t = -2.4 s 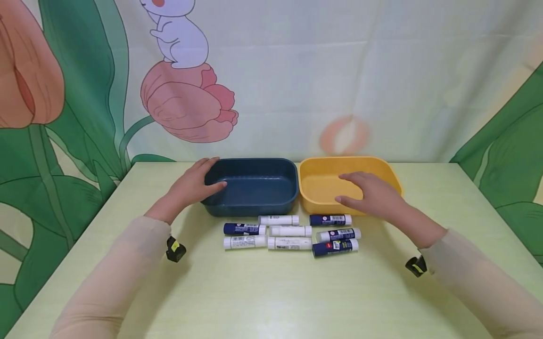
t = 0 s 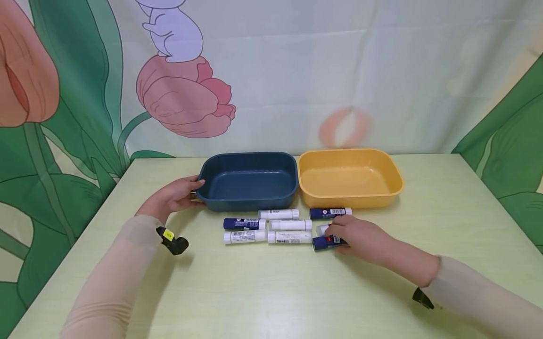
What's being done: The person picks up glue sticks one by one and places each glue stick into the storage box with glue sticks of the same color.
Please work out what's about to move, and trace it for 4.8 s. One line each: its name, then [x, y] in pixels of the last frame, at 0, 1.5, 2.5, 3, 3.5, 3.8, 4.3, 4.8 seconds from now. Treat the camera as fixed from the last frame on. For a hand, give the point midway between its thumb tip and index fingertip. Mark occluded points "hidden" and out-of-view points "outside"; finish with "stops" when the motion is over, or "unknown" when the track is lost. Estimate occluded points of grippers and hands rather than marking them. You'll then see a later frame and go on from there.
blue glue stick with blue cap: [334, 241] [333, 237] [342, 205] [343, 179] [329, 158] [321, 162] [313, 172] [309, 178]
right hand: [318, 237] [317, 231] [325, 205] [324, 177] [312, 157] [305, 160] [301, 169] [297, 175]

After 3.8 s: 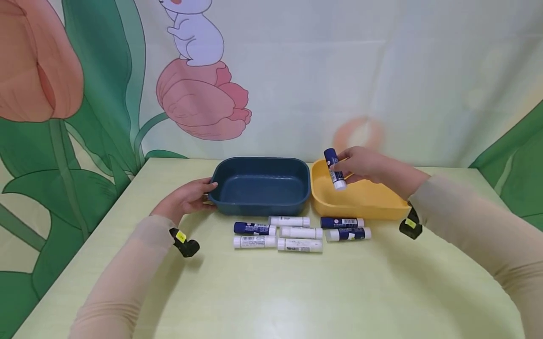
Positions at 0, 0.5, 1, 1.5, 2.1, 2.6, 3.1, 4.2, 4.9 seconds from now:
blue glue stick with blue cap: [335, 169] [326, 179] [321, 185] stops
right hand: [319, 167] [313, 175] [309, 182] [307, 185] [307, 188] [309, 187] [314, 182] [337, 209] [344, 225]

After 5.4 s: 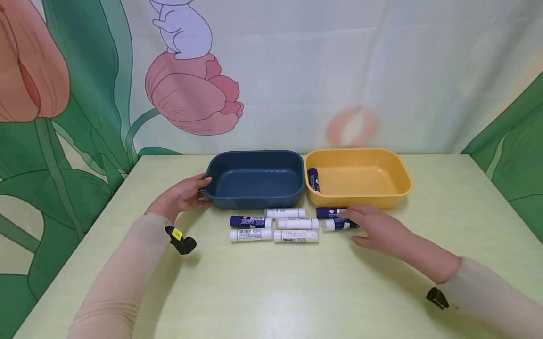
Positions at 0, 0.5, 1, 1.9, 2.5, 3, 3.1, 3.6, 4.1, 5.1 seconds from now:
blue glue stick with white cap: [343, 224] [342, 224] [340, 224] [348, 216] [357, 196] [355, 174] [353, 171] [342, 165] [333, 172] [325, 182]
right hand: [331, 222] [327, 219] [327, 218] [334, 213] [340, 197] [337, 172] [335, 170] [325, 165] [318, 171] [311, 184]

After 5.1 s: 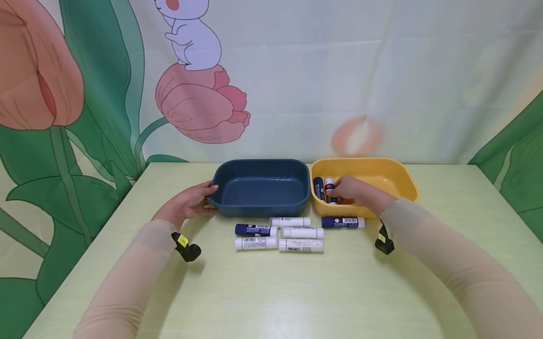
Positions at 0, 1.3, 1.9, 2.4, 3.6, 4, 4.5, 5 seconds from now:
blue glue stick with blue cap: [343, 223] [343, 223] [343, 223] [343, 223] [342, 222] [341, 224] [342, 223] [349, 214]
right hand: [316, 192] [324, 182] [336, 185] [331, 213] [329, 218] [327, 215] [330, 214] [335, 213]

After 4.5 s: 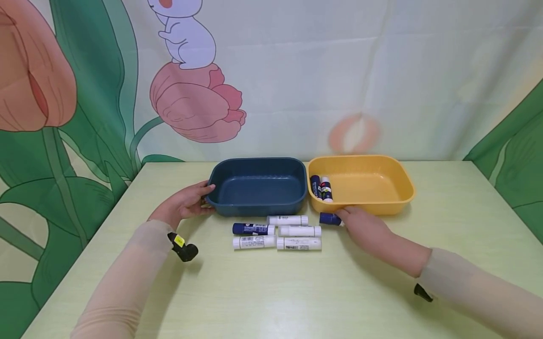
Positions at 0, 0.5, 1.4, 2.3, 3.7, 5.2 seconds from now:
blue glue stick with blue cap: [339, 220] [345, 211] [352, 174] [339, 179] [336, 188] [335, 186]
right hand: [327, 212] [332, 211] [336, 173] [324, 180] [322, 189] [316, 211]

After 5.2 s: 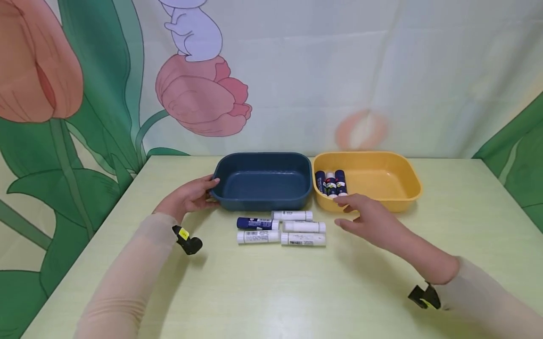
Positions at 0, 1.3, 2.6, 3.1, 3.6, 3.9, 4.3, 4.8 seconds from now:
white glue stick: [303, 239] [299, 238] [300, 203] [293, 157] [288, 162] [288, 171] [286, 178] [284, 182]
right hand: [321, 207] [292, 231] [293, 203] [283, 159] [278, 162] [279, 171] [278, 178] [276, 183]

